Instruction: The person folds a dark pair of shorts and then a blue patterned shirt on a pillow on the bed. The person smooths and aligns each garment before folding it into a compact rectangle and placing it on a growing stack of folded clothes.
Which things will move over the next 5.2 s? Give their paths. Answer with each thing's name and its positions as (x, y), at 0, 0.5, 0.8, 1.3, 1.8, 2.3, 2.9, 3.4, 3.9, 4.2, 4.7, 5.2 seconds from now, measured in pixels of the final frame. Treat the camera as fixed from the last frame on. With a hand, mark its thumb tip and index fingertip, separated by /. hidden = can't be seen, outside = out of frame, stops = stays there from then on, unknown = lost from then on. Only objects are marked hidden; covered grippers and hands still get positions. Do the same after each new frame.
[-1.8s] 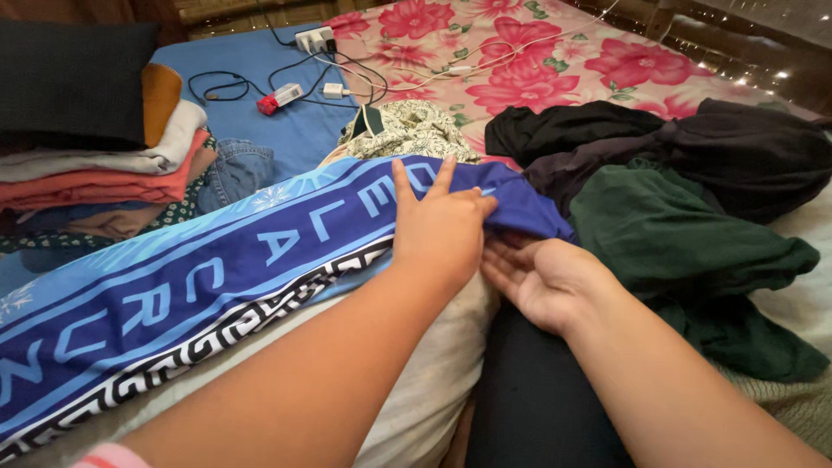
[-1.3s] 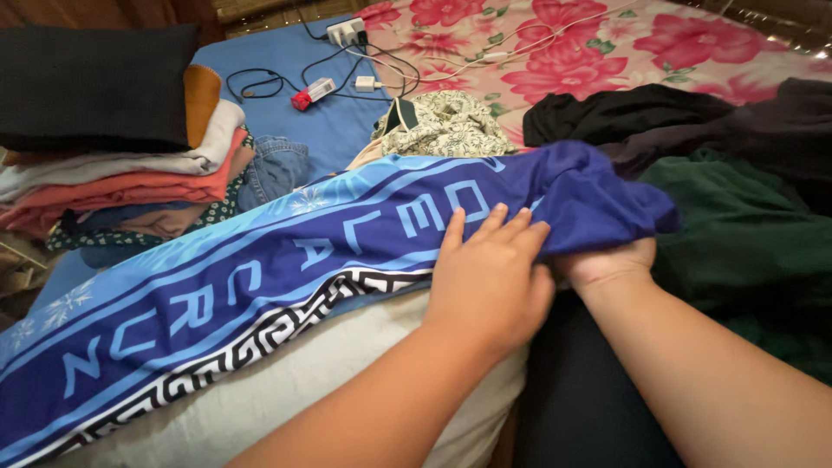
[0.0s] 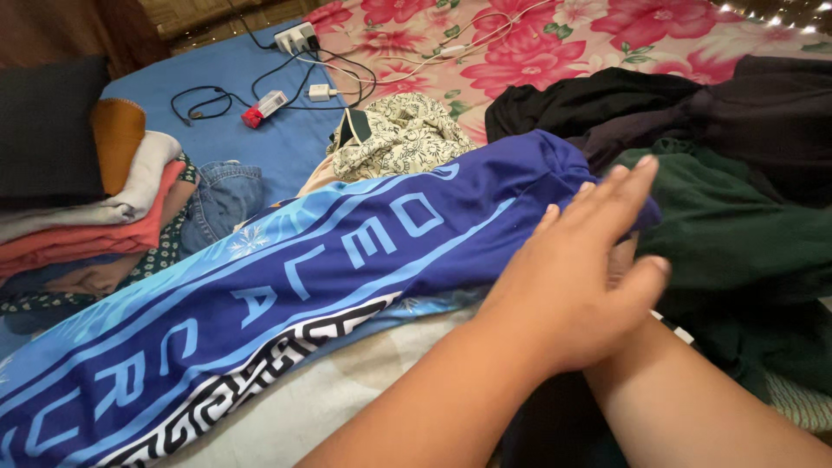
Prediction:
left hand: (668, 257)/(641, 152) (614, 229)/(617, 204) (665, 222)/(642, 187) (737, 297)/(803, 167) (600, 260)/(591, 237) (495, 144)/(487, 154) (606, 252)/(588, 224) (599, 167)/(518, 116) (554, 154)/(512, 122) (537, 119)/(514, 123) (588, 255)/(568, 214) (609, 269)/(590, 233)
right hand: (612, 193)/(552, 171) (603, 173)/(557, 152) (607, 173)/(547, 153) (608, 209)/(559, 194) (617, 207)/(575, 175) (617, 184)/(531, 161) (611, 195)/(568, 209) (613, 178)/(526, 160) (627, 178)/(537, 149) (627, 182)/(531, 160) (633, 197)/(544, 170) (622, 213)/(562, 186)

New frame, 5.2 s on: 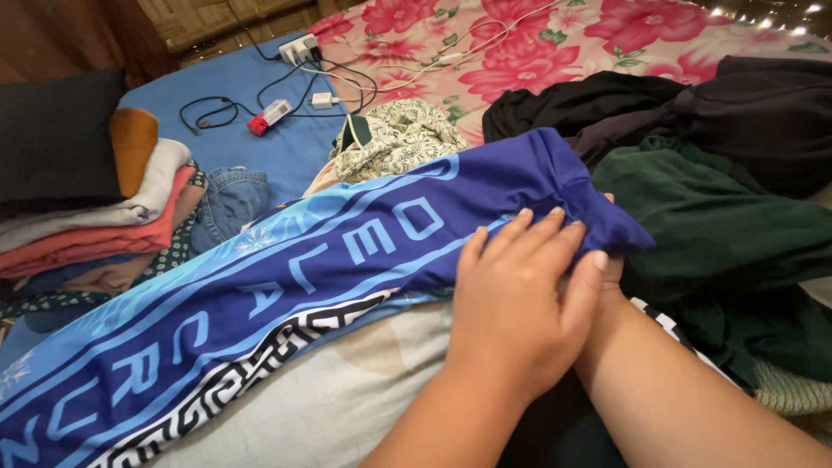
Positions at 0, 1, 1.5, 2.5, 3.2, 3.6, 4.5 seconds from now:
blue patterned shirt: (270, 292) (271, 292) (269, 291) (265, 294) (272, 292) (271, 290) (253, 305)
left hand: (595, 251)/(578, 219) (675, 218)/(608, 177) (551, 132)/(549, 134) (506, 138)/(493, 135) (514, 171)/(482, 138) (600, 256)/(572, 161) (394, 275)/(350, 214)
right hand: (614, 204)/(556, 180) (598, 190)/(538, 169) (578, 181)/(525, 157) (578, 185)/(526, 157) (572, 187)/(525, 161) (571, 188)/(523, 164) (472, 220)/(494, 178)

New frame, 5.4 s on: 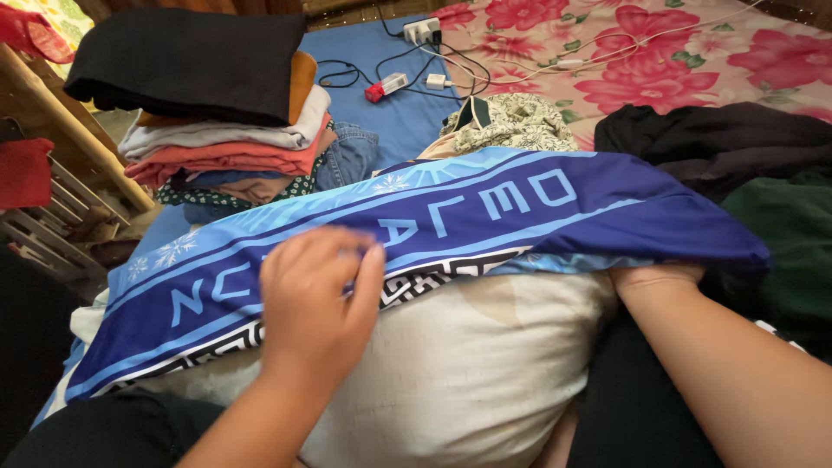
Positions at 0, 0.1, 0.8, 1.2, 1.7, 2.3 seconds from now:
blue patterned shirt: (394, 231) (397, 225) (390, 241) (401, 236) (392, 236) (325, 250)
left hand: (380, 263)/(370, 272) (409, 222)/(393, 222) (556, 219)/(532, 172) (598, 208)/(569, 164) (510, 88)/(509, 106) (283, 191)/(347, 202)
right hand: (582, 196)/(610, 176) (589, 202)/(617, 183) (593, 207)/(618, 183) (605, 192)/(631, 162) (603, 80)/(544, 68) (366, 172)/(353, 184)

